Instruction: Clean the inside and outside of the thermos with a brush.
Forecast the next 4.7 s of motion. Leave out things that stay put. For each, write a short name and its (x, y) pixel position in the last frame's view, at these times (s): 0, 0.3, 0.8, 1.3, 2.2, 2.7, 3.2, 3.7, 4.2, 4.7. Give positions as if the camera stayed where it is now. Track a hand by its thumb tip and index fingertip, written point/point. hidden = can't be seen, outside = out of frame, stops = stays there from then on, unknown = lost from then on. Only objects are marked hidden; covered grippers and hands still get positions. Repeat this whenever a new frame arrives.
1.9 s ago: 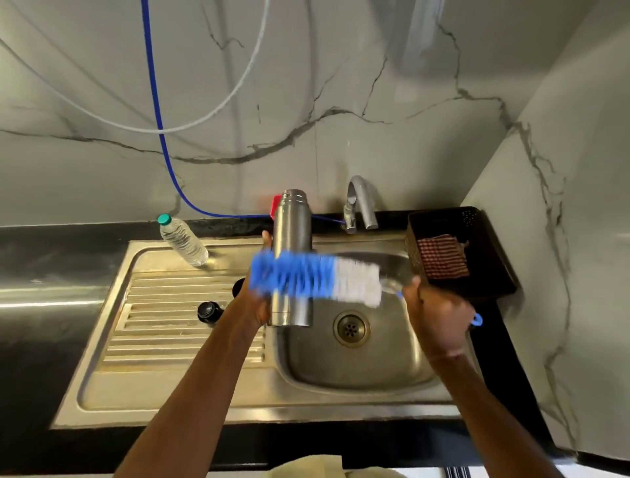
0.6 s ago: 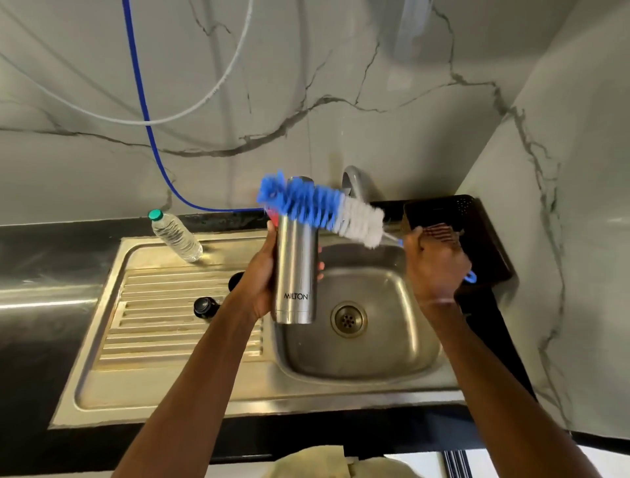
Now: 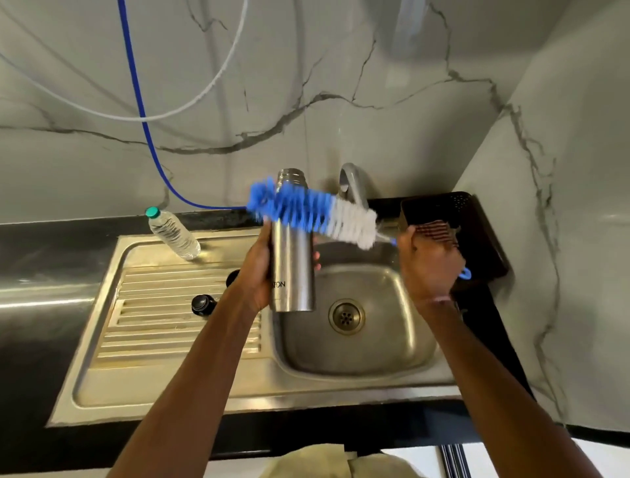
stainless steel thermos: (292, 244) (281, 232) (300, 251) (305, 250) (277, 231) (268, 219) (283, 220) (268, 223) (276, 227) (280, 229)
blue and white bottle brush: (352, 224) (345, 277) (354, 233) (359, 212) (361, 295) (358, 280) (345, 286) (365, 281) (355, 283) (350, 291)
left hand: (276, 219)/(310, 235) (266, 215)/(289, 233) (276, 219)/(313, 236) (277, 219)/(321, 235) (254, 198)/(292, 222) (291, 209)/(283, 211) (306, 224)/(288, 208) (293, 222)/(276, 208) (302, 225)/(281, 212) (305, 230)/(281, 217)
right hand: (418, 226)/(416, 250) (404, 276)/(404, 305) (416, 237)/(415, 267) (420, 224)/(419, 249) (420, 293)/(415, 325) (416, 249)/(431, 271) (399, 253)/(415, 270) (419, 250)/(434, 273) (412, 253)/(427, 275) (404, 263)/(418, 282)

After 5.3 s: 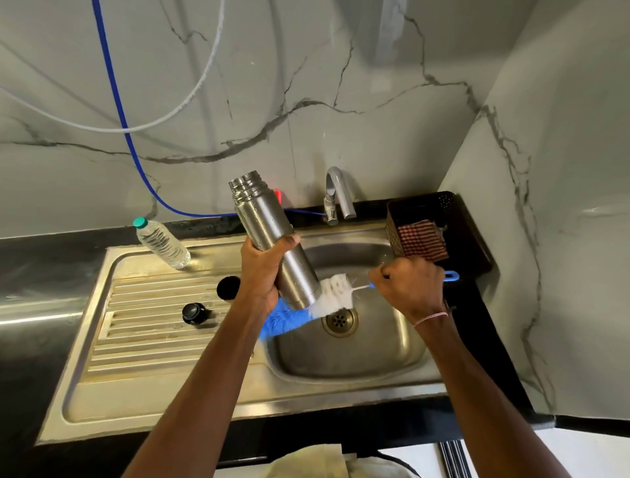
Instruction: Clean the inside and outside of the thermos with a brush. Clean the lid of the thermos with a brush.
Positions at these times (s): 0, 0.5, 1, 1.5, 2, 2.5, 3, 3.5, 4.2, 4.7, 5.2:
stainless steel thermos: (276, 239) (261, 238) (275, 248) (270, 249) (265, 255) (244, 278) (237, 277) (211, 280) (233, 276) (293, 274) (333, 293)
blue and white bottle brush: (333, 295) (341, 293) (333, 293) (332, 310) (374, 276) (342, 254) (288, 178) (275, 190) stops
left hand: (298, 242)/(279, 229) (287, 238)/(265, 226) (297, 252)/(275, 236) (292, 253)/(270, 239) (290, 259)/(265, 238) (269, 279)/(250, 260) (267, 285)/(240, 261) (244, 290)/(213, 263) (261, 288)/(237, 261) (308, 303)/(277, 251) (265, 338)/(242, 311)
right hand: (380, 268)/(396, 286) (393, 275)/(409, 295) (385, 278)/(399, 296) (383, 296)/(399, 315) (426, 279)/(434, 303) (374, 273)/(379, 280) (315, 164)/(318, 165) (287, 163)/(288, 164) (262, 213)/(257, 198) (274, 296)/(288, 253) (316, 315)/(310, 271)

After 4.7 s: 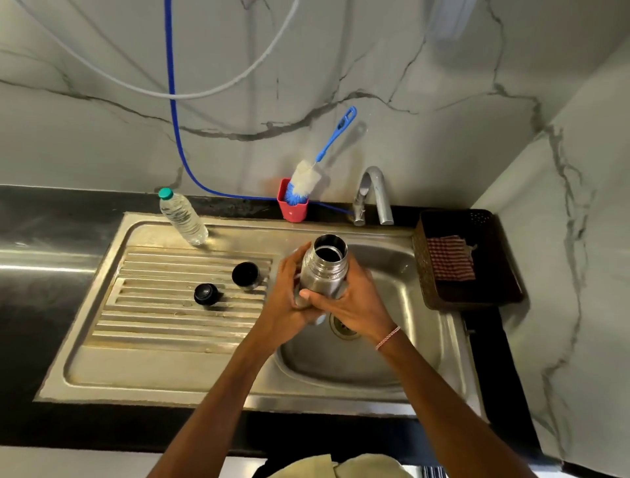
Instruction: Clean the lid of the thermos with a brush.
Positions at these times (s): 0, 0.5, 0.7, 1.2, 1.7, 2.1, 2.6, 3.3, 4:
stainless steel thermos: (322, 276) (352, 299) (353, 304) (357, 283) (346, 256) (349, 266) (316, 327) (147, 251) (121, 272)
left hand: (333, 309)/(307, 248) (275, 332)/(255, 300) (272, 341)/(255, 307) (271, 340)/(253, 309) (272, 341)/(252, 309) (272, 340)/(253, 309) (303, 344)/(282, 289) (193, 278)/(167, 258) (145, 301)/(131, 276)
right hand: (302, 298)/(321, 254) (334, 319)/(334, 273) (339, 320)/(337, 281) (339, 303)/(337, 279) (334, 288)/(329, 256) (326, 298)/(329, 264) (287, 298)/(307, 311) (175, 287)/(168, 241) (136, 305)/(137, 261)

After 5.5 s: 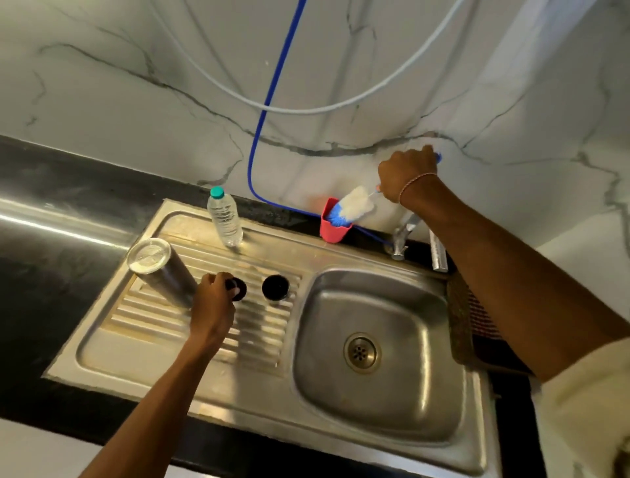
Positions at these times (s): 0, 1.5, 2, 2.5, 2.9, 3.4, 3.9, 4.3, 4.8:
blue and white bottle brush: (356, 204) (383, 188) (406, 208) (405, 220) (374, 291) (372, 276) (384, 297) (381, 300) (369, 306)
black thermos stopper lid: (235, 289) (294, 263) (304, 254) (318, 243) (332, 246) (352, 259) (358, 265) (358, 265) (357, 258)
left hand: (230, 295)/(230, 282) (284, 266)/(283, 253) (293, 257)/(291, 249) (310, 247)/(311, 236) (328, 242)/(328, 242) (362, 257)/(352, 247) (354, 271)/(355, 251) (350, 272)/(357, 253) (350, 271)/(351, 247)
right hand: (389, 179)/(391, 173) (432, 177)/(431, 167) (471, 225)/(467, 232) (448, 268)/(437, 267) (403, 336)/(395, 352) (405, 321)/(399, 334) (414, 337)/(414, 373) (412, 334)/(410, 373) (396, 341)/(400, 381)

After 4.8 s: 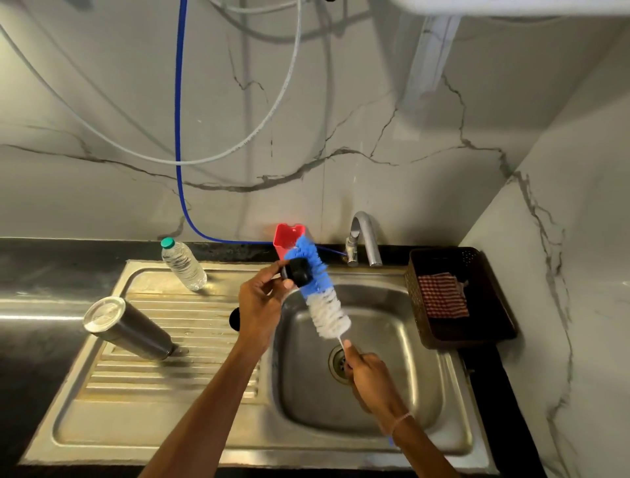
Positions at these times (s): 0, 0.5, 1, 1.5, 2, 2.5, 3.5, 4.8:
blue and white bottle brush: (328, 314) (318, 303) (320, 309) (328, 290) (324, 291) (331, 304) (336, 323) (317, 285)
black thermos stopper lid: (297, 272) (297, 270) (290, 268) (299, 284) (290, 286) (288, 280) (278, 287) (292, 289)
left hand: (290, 285)/(287, 263) (290, 285)/(284, 264) (285, 282)/(279, 261) (297, 288)/(299, 281) (289, 290)/(286, 279) (277, 287)/(282, 265) (275, 283)/(276, 281) (294, 295)/(292, 275)
right hand: (345, 339)/(354, 375) (333, 324)/(346, 354) (337, 327)/(350, 354) (345, 324)/(348, 341) (349, 316)/(356, 337) (349, 332)/(366, 366) (353, 352)/(373, 386) (333, 310)/(347, 345)

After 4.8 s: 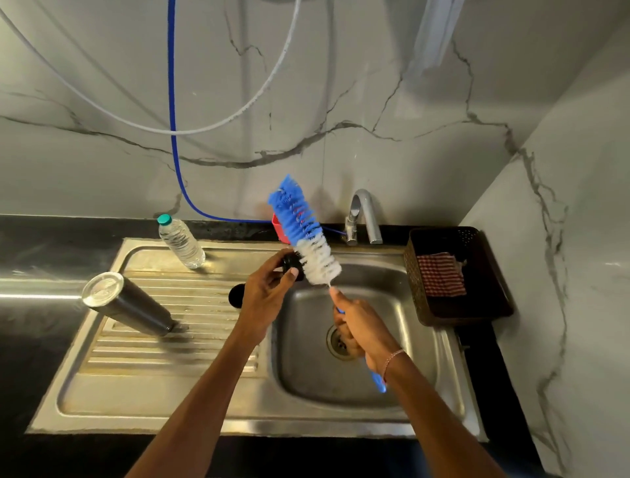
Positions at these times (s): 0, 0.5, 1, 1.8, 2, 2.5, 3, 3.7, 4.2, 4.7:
blue and white bottle brush: (318, 260) (315, 298) (338, 283) (329, 287) (325, 278) (314, 288) (318, 301) (319, 263) (325, 259) (315, 267)
black thermos stopper lid: (292, 265) (263, 259) (289, 271) (290, 251) (299, 257) (285, 247) (287, 255) (295, 271) (300, 272) (284, 269)
left hand: (294, 270)/(292, 251) (275, 262)/(274, 247) (278, 266)/(292, 255) (292, 265)/(286, 243) (301, 271)/(296, 244) (284, 267)/(278, 237) (283, 274)/(278, 241) (296, 273)/(296, 261) (296, 278)/(300, 262) (285, 272)/(288, 258)
right hand: (333, 286)/(348, 319) (334, 325)/(351, 361) (360, 290)/(377, 331) (347, 307)/(363, 342) (335, 297)/(344, 321) (330, 311)/(338, 332) (332, 324)/(341, 345) (344, 289)/(351, 306) (339, 286)/(347, 322) (332, 293)/(345, 330)

